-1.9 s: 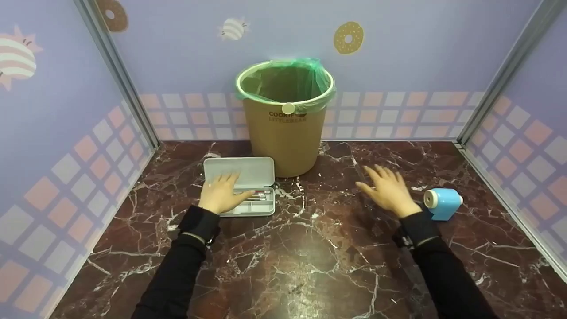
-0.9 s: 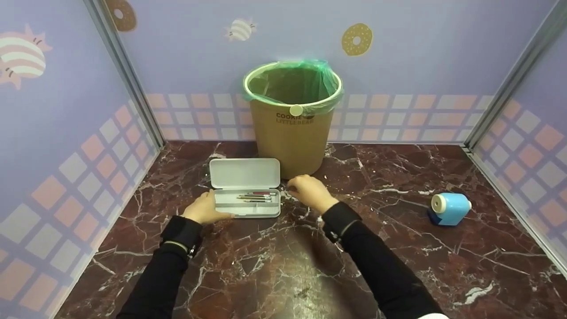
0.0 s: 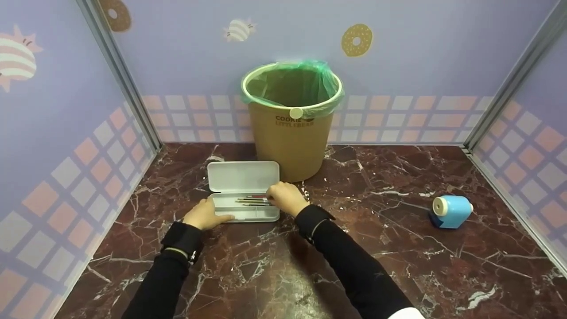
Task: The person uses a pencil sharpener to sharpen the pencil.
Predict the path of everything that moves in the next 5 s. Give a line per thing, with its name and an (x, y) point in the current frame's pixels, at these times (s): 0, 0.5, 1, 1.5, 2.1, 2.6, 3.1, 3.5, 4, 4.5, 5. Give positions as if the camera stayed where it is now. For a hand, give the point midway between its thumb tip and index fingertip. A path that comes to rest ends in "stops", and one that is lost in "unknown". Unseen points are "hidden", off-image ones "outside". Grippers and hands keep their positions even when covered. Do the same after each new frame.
yellow wooden pencil: (255, 205) (255, 205) (254, 203) (255, 201) (256, 200) (266, 196) (291, 200) (301, 202) (307, 199) (313, 198) (315, 201)
left hand: (221, 203) (221, 203) (221, 204) (221, 204) (220, 204) (222, 203) (222, 203) (221, 203) (275, 193) (315, 205) (317, 209)
right hand: (267, 196) (268, 197) (267, 197) (268, 195) (268, 195) (278, 194) (302, 200) (314, 205) (317, 208) (319, 212) (319, 216)

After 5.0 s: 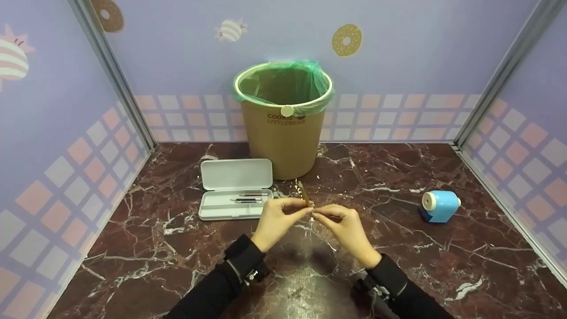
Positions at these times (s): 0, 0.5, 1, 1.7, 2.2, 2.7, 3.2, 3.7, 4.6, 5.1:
yellow wooden pencil: (307, 197) (308, 201) (309, 213) (310, 217) (309, 216) (309, 220) (309, 222) (304, 223) stops
blue hand-crank pencil sharpener: (439, 206) (439, 206) (439, 206) (439, 206) (439, 206) (439, 206) (439, 206) (439, 206) (440, 206) (421, 207)
left hand: (308, 205) (299, 206) (292, 213) (299, 221) (296, 216) (296, 217) (291, 219) (286, 221) stops
right hand: (310, 211) (315, 211) (319, 210) (314, 215) (318, 216) (322, 218) (349, 209) (416, 194) (440, 200) (419, 202)

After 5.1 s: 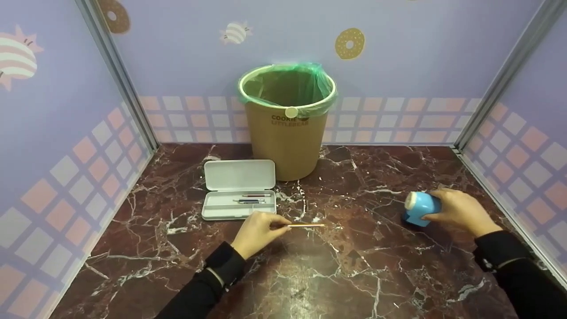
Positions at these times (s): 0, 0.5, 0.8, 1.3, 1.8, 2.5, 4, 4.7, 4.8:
blue hand-crank pencil sharpener: (423, 208) (365, 222) (347, 230) (339, 236) stops
right hand: (420, 204) (367, 216) (348, 225) (338, 230) stops

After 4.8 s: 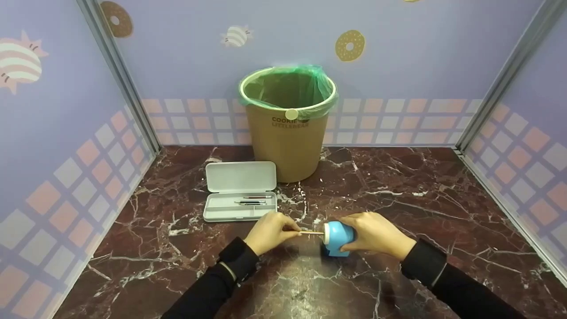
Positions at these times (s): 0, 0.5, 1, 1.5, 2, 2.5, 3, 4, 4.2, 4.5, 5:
blue hand-crank pencil sharpener: (338, 238) (339, 239) (339, 238) (339, 238) (338, 238) (338, 238) (337, 238) (324, 238) stops
left hand: (297, 229) (299, 230) (303, 230) (304, 230) (307, 231) (307, 231) (306, 231) (319, 236) stops
right hand: (336, 233) (336, 234) (336, 233) (336, 233) (335, 233) (334, 232) (334, 233) (320, 233) (320, 233) (328, 234) (337, 257)

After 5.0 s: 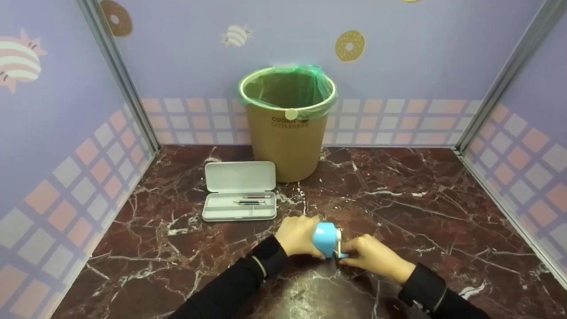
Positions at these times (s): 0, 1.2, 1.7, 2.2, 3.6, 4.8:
right hand: (336, 257) (343, 248) (342, 234) (341, 223) (337, 219) (340, 252)

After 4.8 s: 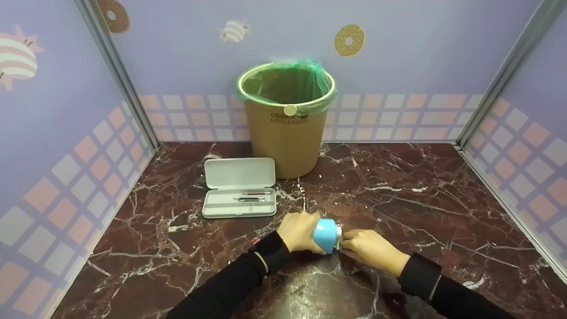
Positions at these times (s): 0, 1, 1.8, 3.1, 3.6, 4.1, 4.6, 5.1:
right hand: (340, 248) (345, 233) (340, 212) (339, 234) (339, 244) (341, 252) (343, 247) (345, 224)

